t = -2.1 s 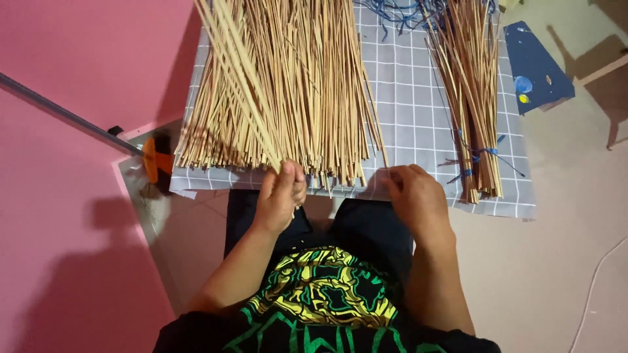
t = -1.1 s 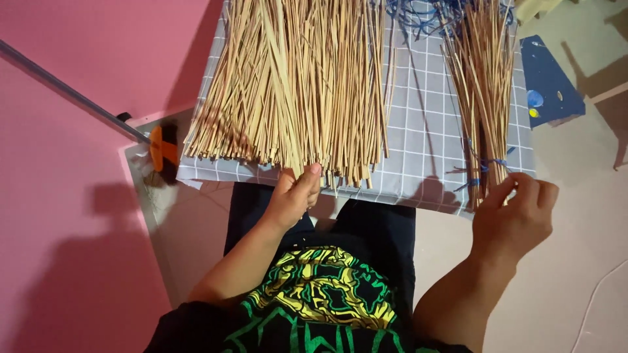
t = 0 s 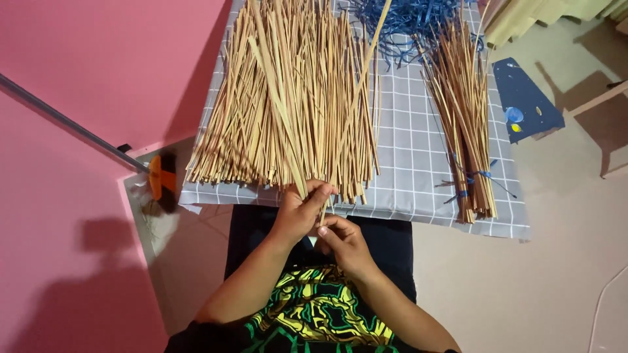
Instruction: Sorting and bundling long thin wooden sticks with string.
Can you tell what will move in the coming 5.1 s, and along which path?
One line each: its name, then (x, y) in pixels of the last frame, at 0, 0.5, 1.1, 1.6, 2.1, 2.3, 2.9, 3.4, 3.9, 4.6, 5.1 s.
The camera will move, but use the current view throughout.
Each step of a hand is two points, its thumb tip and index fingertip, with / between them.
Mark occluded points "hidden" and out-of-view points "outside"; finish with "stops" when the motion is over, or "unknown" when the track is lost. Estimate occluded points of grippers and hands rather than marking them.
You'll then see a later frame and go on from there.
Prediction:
bunch of thin wooden sticks: (278, 108) (139, 149) (304, 170) (363, 122) (292, 120) (279, 112) (189, 146) (286, 109) (241, 98) (251, 100) (186, 59)
single thin wooden stick: (357, 96) (227, 165) (428, 211) (520, 147) (323, 101) (249, 83) hidden hidden hidden hidden hidden
pair of thin wooden sticks: hidden hidden hidden hidden hidden hidden hidden hidden (365, 99) (423, 73) (428, 167)
left hand: (328, 186)/(332, 193) (214, 155)/(219, 156) (288, 222)/(290, 230) (342, 232)/(350, 232) (356, 216)/(347, 203) (337, 195)/(346, 206) (317, 186)/(323, 181) (307, 195)/(320, 202) (288, 181)/(290, 195) (295, 180)/(294, 193) (252, 147)/(266, 158)
right hand: (320, 229)/(316, 228) (357, 251)/(355, 258) (575, 217)/(581, 207) (362, 219)/(346, 206) (353, 217)/(330, 213) (334, 210)/(326, 204) (315, 218)/(320, 187) (313, 225)/(312, 243) (361, 160)/(371, 164) (427, 161)/(422, 163) (458, 202)/(458, 198)

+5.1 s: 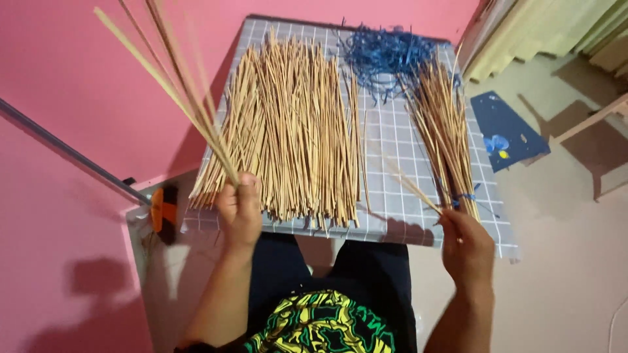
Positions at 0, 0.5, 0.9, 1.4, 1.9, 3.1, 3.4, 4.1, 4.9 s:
bunch of thin wooden sticks: (186, 103) (185, 82) (343, 140) (332, 176) (227, 117) (341, 117) (276, 127) (506, 175) (264, 152)
pair of thin wooden sticks: (410, 185) (371, 189) (384, 187) (434, 168) (452, 120) (328, 110) hidden hidden hidden
left hand: (246, 175)/(259, 185) (213, 181)/(209, 167) (279, 192)/(262, 190) (245, 199)/(242, 202) (258, 179)/(264, 209) (344, 195)/(336, 215) (320, 187)/(330, 214) (371, 244)/(366, 208) (330, 223)/(340, 230)
right hand: (442, 216)/(440, 212) (476, 231)/(475, 225) (493, 220)/(493, 219) (530, 192)/(526, 192) (443, 210)/(446, 194) (332, 222)/(334, 216) (325, 225)/(334, 227) (437, 195)/(426, 191) (321, 242)/(315, 232)

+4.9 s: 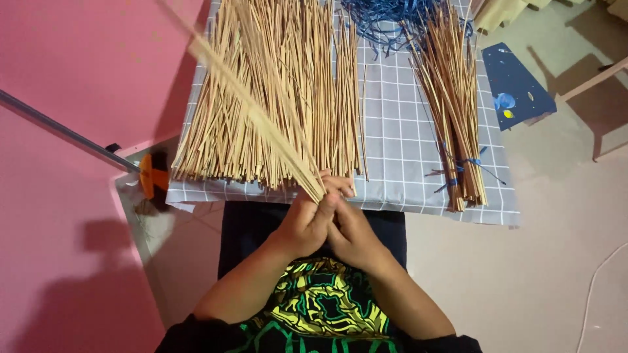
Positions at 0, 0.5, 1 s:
bunch of thin wooden sticks: (260, 116) (281, 111) (233, 98)
left hand: (335, 197)/(344, 205) (329, 198)/(340, 197) (269, 170)/(281, 196)
right hand: (323, 216)/(315, 205) (325, 213)/(331, 207) (355, 163)/(368, 165)

